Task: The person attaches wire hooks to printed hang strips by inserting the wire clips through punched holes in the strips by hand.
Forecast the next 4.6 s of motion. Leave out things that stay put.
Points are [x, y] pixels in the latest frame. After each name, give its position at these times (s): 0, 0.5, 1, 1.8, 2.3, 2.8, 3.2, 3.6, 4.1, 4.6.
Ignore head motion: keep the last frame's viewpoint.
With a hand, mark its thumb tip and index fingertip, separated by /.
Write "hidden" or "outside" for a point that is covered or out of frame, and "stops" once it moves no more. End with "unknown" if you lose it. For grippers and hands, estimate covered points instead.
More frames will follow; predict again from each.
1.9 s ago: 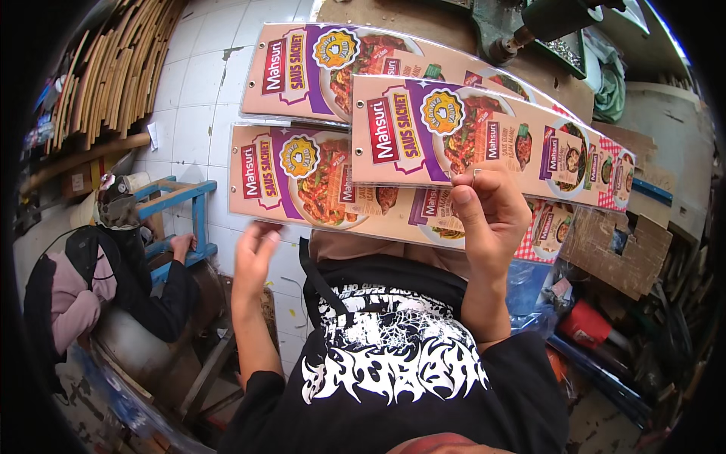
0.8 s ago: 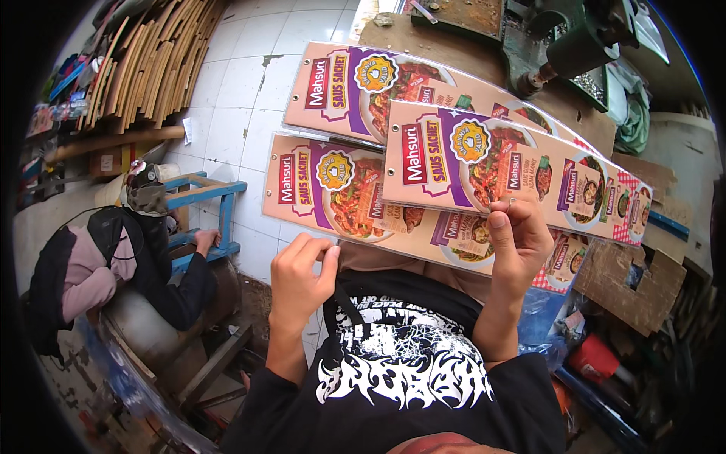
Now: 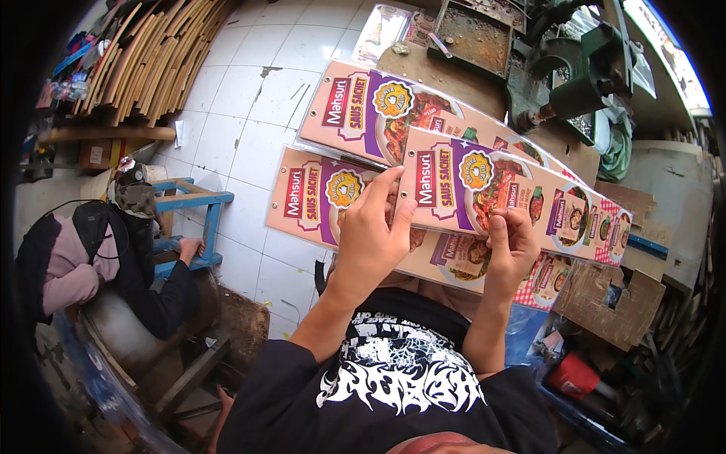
small metal wire hook: [499, 210] [493, 215] [430, 210] [415, 208] [413, 208] [410, 208] [428, 208] [413, 208] [410, 208] [407, 204]
left hand: [411, 203]/[402, 175] [411, 220]/[417, 196] [405, 213]/[409, 193] [404, 222]/[410, 196] [404, 224]/[409, 199] [405, 222]/[407, 198] [400, 220]/[398, 205] [399, 220]/[399, 200] [402, 222]/[404, 196] [401, 221]/[404, 194]
right hand: [493, 217]/[495, 217] [489, 223]/[495, 220] [425, 222]/[431, 214] [424, 217]/[424, 206] [420, 212]/[420, 206] [417, 214]/[419, 206] [428, 218]/[432, 210] [420, 217]/[422, 207] [417, 213]/[420, 206] [415, 211]/[416, 206]

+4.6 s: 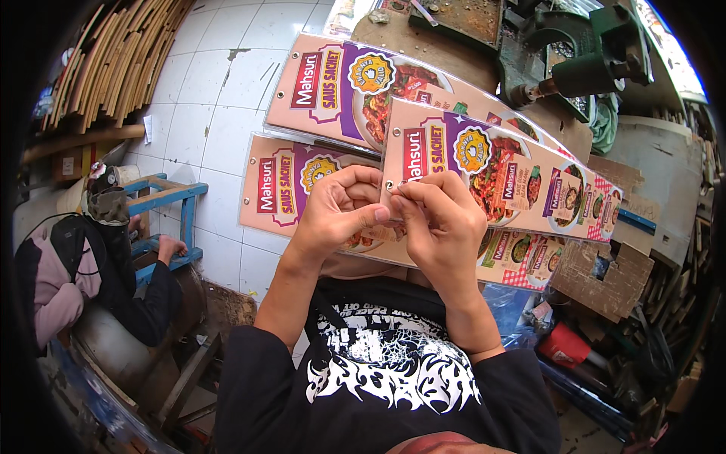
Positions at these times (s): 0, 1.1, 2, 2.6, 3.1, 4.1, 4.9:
small metal wire hook: [392, 192] [391, 190] [407, 184] [403, 191] [401, 189] [390, 188] [425, 185]
right hand: [402, 199]/[403, 193] [403, 197]/[404, 190] [413, 194]/[417, 187] [411, 201]/[413, 191] [408, 198]/[410, 194] [399, 196]/[405, 192] [418, 197]/[425, 196]

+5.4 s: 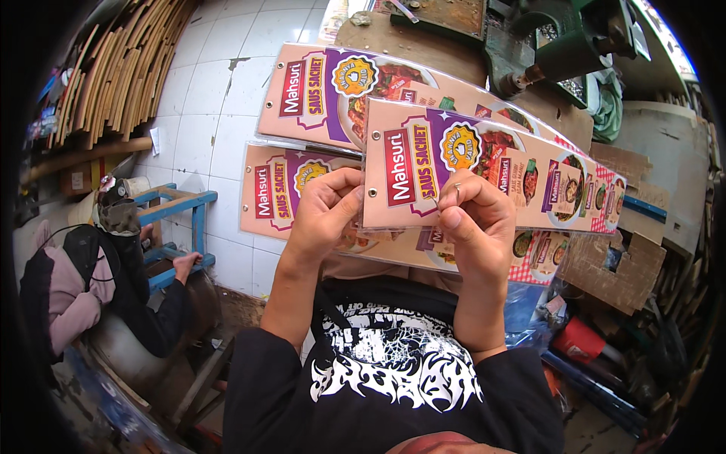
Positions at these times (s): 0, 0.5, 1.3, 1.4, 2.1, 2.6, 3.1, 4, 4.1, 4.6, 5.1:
Mahsuri printed hang strip: [498, 173] [494, 175] [490, 173] [490, 173] [492, 173] [483, 167] stops
small metal wire hook: [449, 193] [448, 192] [432, 171] [434, 172] [433, 178] [403, 198] [389, 192] [378, 194] stops
left hand: [361, 189]/[376, 181] [352, 187]/[364, 186] [218, 75]/[232, 61] [215, 77]/[232, 57] [358, 191]/[351, 158] [362, 200]/[364, 182] [365, 205]/[369, 177] [365, 210]/[369, 175] [366, 211]/[370, 174] [364, 206]/[368, 171] [363, 196]/[370, 171]
right hand: [443, 210]/[446, 208] [443, 208]/[444, 205] [432, 184]/[430, 185] [432, 184]/[430, 185] [429, 192]/[426, 184] [397, 214]/[401, 199] [394, 208]/[397, 193] [389, 202]/[394, 193] [390, 203]/[395, 194] [388, 205]/[389, 194] [392, 200]/[391, 193]

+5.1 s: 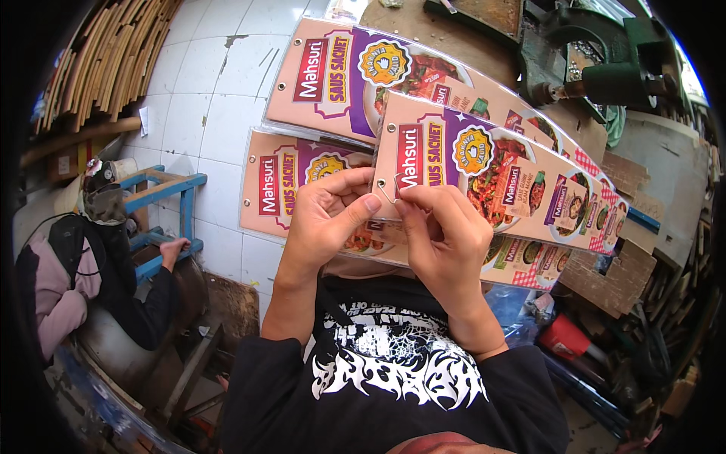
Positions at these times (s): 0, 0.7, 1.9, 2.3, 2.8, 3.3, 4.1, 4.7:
Mahsuri printed hang strip: [506, 179] [510, 182] [511, 184] [511, 185] [512, 187] [511, 189] [516, 190] [518, 190]
small metal wire hook: [390, 194] [392, 188] [372, 178] [369, 183] [370, 184] [374, 193] [368, 191] [373, 197]
left hand: [378, 198]/[385, 169] [375, 202]/[380, 171] [373, 206]/[375, 166] [369, 205]/[371, 164] [353, 180]/[358, 172] [359, 188]/[357, 195] [352, 209]/[354, 186] [358, 205]/[364, 193]
right hand: [410, 205]/[411, 198] [408, 197]/[410, 186] [396, 206]/[392, 197] [400, 212]/[392, 203] [416, 237]/[423, 200] [456, 212]/[438, 174] [457, 220]/[440, 192] [456, 223]/[438, 192]

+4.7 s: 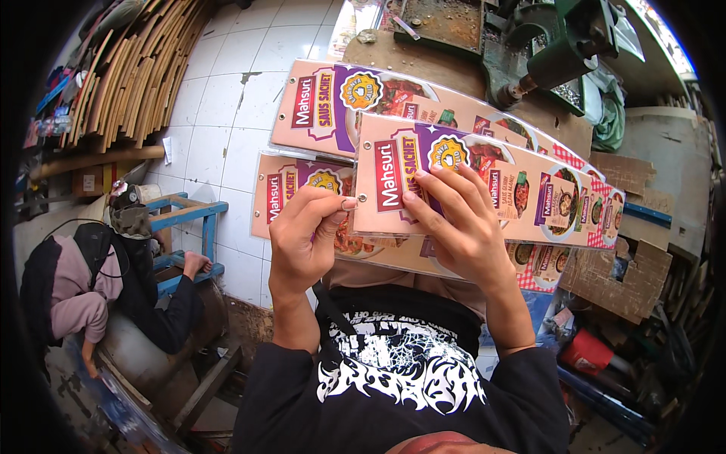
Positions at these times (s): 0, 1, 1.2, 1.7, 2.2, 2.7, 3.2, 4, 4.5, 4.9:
small metal wire hook: [355, 201] [353, 191] [351, 190] [358, 191] [364, 194] [368, 199] stops
left hand: [344, 209]/[347, 198] [339, 195]/[332, 168] [340, 203]/[332, 179] [345, 197]/[337, 178] [345, 193]/[345, 174] [345, 193]/[357, 169] [354, 182]/[376, 166] [357, 182]/[387, 173] [340, 190]/[382, 189] [344, 187]/[388, 176]

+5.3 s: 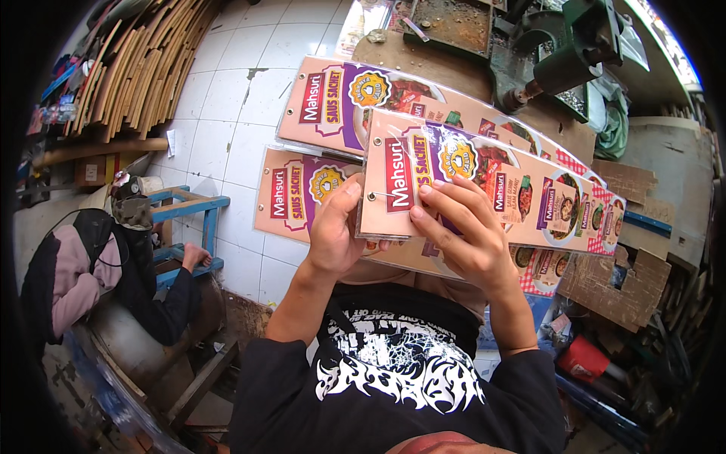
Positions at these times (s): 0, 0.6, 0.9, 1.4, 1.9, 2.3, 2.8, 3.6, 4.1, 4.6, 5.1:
Mahsuri printed hang strip: [495, 191] [494, 188] [493, 189] [495, 188] [494, 188] [494, 188] [493, 188] [493, 184] [496, 184] [487, 185] [470, 144]
small metal wire hook: [375, 196] [374, 189] [374, 190] [369, 192] [369, 194] [369, 193] [367, 194] [362, 189] [359, 180] [364, 175] [294, 116]
left hand: [349, 182]/[391, 173] [352, 187]/[390, 173] [352, 188]/[387, 172] [358, 197]/[374, 162] [360, 190]/[362, 161] [367, 193]/[361, 172] [370, 188]/[353, 179] [356, 197]/[343, 191] [337, 189]/[330, 185] [356, 178]/[349, 176] [291, 120]/[286, 120]

